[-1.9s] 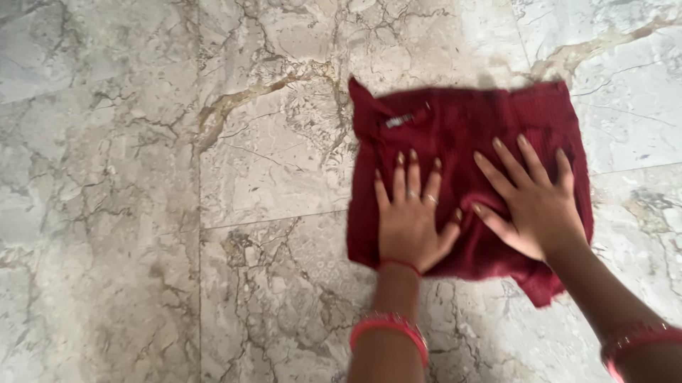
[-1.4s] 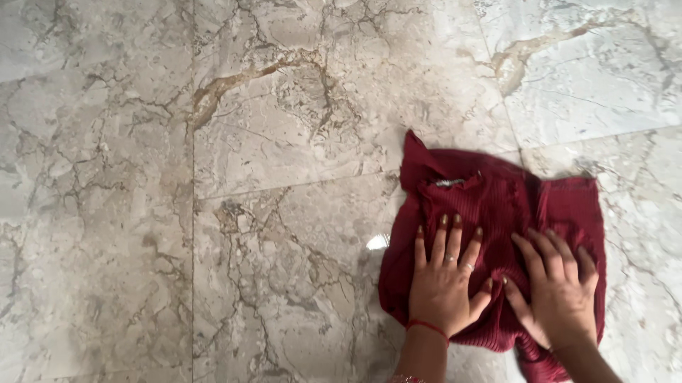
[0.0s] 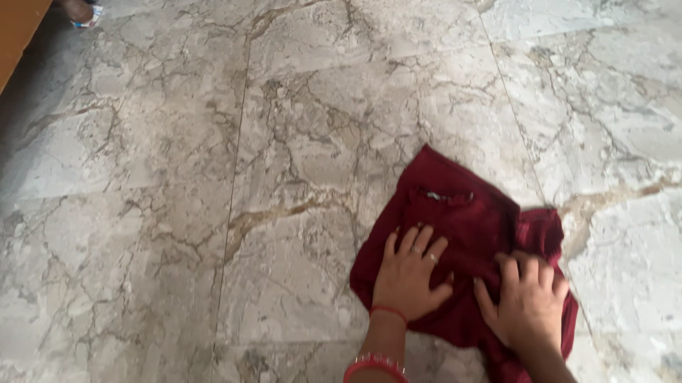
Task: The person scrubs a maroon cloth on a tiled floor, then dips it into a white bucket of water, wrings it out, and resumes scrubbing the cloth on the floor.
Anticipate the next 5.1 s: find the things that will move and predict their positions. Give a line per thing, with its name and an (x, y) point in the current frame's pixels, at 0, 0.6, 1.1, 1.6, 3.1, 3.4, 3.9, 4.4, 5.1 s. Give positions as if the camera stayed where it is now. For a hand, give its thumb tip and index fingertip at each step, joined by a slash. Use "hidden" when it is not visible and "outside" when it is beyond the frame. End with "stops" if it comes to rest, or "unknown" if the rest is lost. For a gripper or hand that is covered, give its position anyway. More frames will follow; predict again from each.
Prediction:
maroon ribbed cloth: (467, 255) (401, 324) outside outside hidden hidden hidden hidden hidden
left hand: (449, 279)/(443, 240) (383, 342)/(379, 313) outside outside unknown
right hand: (478, 281)/(501, 254) (414, 323)/(443, 325) outside outside unknown

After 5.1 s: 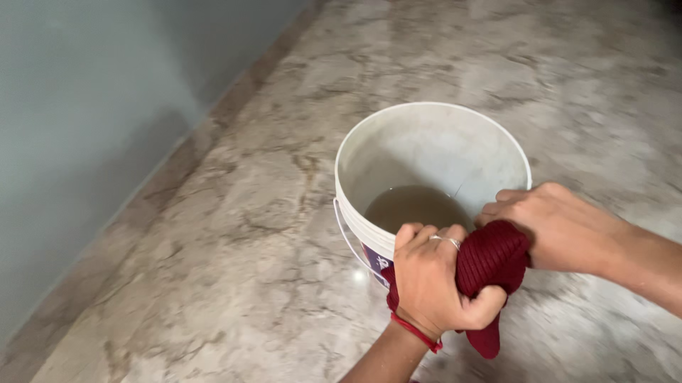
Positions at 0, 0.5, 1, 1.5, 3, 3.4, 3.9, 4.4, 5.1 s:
maroon ribbed cloth: (485, 274) outside outside (566, 253) (640, 232) (589, 258) (507, 249) (494, 247) (589, 228)
white plastic bucket: (432, 191) (615, 211) outside stops
left hand: (488, 281)/(459, 257) outside/(661, 313) outside/(670, 125) (582, 198)/(557, 187) (631, 212)/(609, 198) (591, 189)/(589, 180) (545, 308)/(543, 304) (542, 317)/(540, 296) (598, 185)/(588, 167)
right hand: (503, 248)/(479, 234) outside/(656, 261) outside/(676, 297) outside/(668, 218) outside (671, 214)/(667, 187) (653, 213)/(646, 200) (635, 200)/(630, 198) (596, 218)/(594, 208)

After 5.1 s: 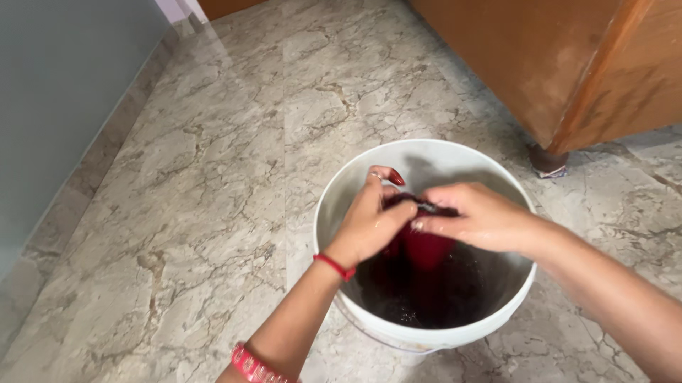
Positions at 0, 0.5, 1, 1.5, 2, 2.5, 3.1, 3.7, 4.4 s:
maroon ribbed cloth: (421, 239) (418, 244) (414, 257) (399, 252) (407, 281) (403, 285) (404, 277) (398, 278) (399, 281)
left hand: (410, 203)/(403, 187) (415, 215)/(406, 215) (441, 277)/(428, 277) (385, 197)/(391, 219) (410, 207)/(381, 208) (426, 221)/(427, 200) (422, 215)/(422, 196) (414, 226)/(422, 205) (418, 225)/(420, 204)
right hand: (422, 230)/(423, 217) (435, 202)/(435, 162) (425, 204)/(430, 175) (495, 140)/(436, 159) (503, 140)/(432, 166) (485, 158)/(438, 171) (489, 143)/(444, 161) (453, 211)/(429, 185) (515, 159)/(513, 147)

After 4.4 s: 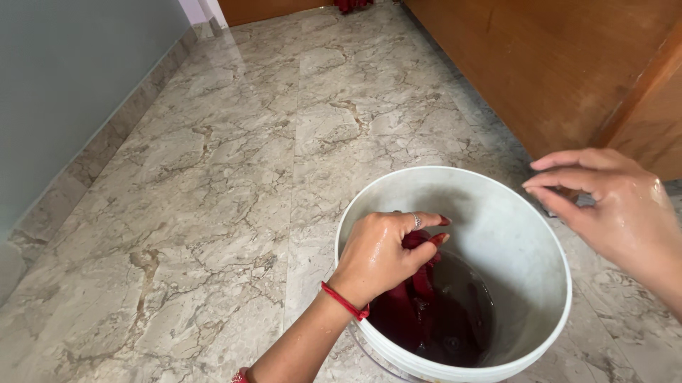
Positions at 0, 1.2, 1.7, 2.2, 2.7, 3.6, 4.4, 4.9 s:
maroon ribbed cloth: (413, 293) (410, 293) (416, 295) (414, 297) (411, 297) (418, 290) (425, 277) (427, 281)
left hand: (439, 242)/(441, 222) (439, 246)/(438, 225) (441, 244)/(438, 224) (438, 244)/(435, 225) (438, 243)/(435, 225) (433, 240)/(433, 215) (457, 243)/(465, 235) (461, 260)/(468, 249)
right hand: (536, 194)/(534, 182) (567, 214)/(556, 207) (558, 217)/(530, 193) (616, 210)/(560, 227) (557, 233)/(556, 211) (591, 232)/(543, 218) (490, 246)/(488, 222) (480, 261)/(493, 204)

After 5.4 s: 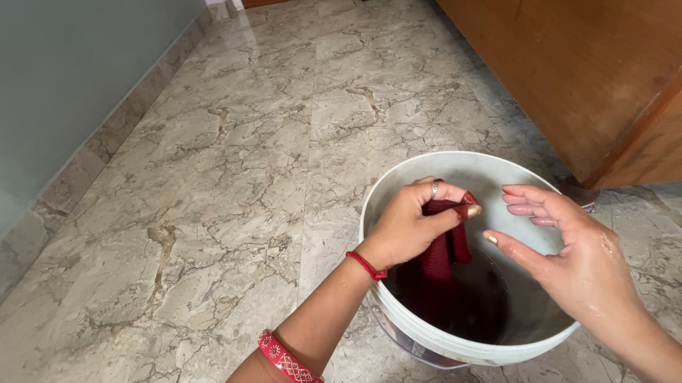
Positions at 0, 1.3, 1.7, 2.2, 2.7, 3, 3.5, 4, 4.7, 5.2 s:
maroon ribbed cloth: (437, 255) (426, 263) (429, 250) (461, 239) (494, 214) (511, 292) (506, 296) (543, 205) (540, 226) (537, 240)
left hand: (468, 215)/(474, 208) (457, 205)/(465, 199) (449, 215)/(458, 178) (462, 198)/(470, 171) (472, 194)/(455, 180) (495, 220)/(465, 206) (522, 216)/(470, 213) (518, 245)/(509, 217) (493, 247)/(502, 183) (517, 274)/(513, 234)
right hand: (491, 242)/(511, 192) (593, 194)/(608, 177) (548, 206)/(547, 146) (463, 275)/(466, 264) (507, 216)/(485, 168) (485, 273)/(459, 235) (477, 271)/(456, 239) (543, 193)/(537, 164) (509, 294)/(508, 290) (557, 252)/(534, 233)

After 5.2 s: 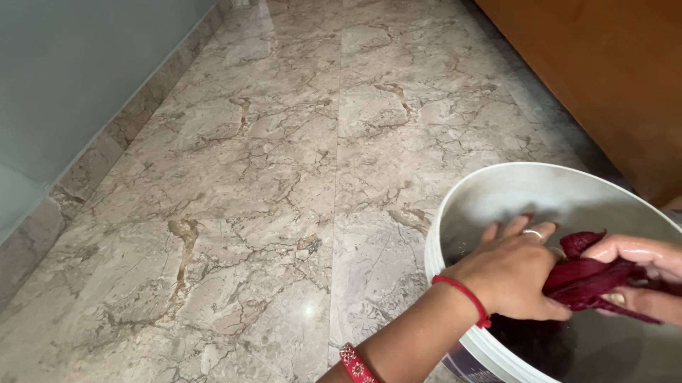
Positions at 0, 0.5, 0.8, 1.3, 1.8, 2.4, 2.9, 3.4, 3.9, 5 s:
maroon ribbed cloth: (591, 282) (554, 308) (549, 310) (544, 319) (540, 326) (528, 323) (512, 319) (529, 267) (578, 238) hidden
left hand: (575, 327)/(566, 275) (515, 308)/(516, 284) (509, 312)/(517, 285) (511, 322)/(525, 293) (509, 331)/(503, 308) (499, 329)/(496, 304) (484, 326)/(482, 302) (521, 281)/(485, 273) (618, 302)/(604, 246) (469, 307)/(477, 276)
right hand: (607, 293)/(582, 268) (563, 227)/(558, 197) (520, 220)/(520, 210) (667, 202)/(659, 201) (663, 285)/(667, 256) outside outside outside/(676, 220) (589, 230)/(592, 216) (529, 269)/(527, 259)

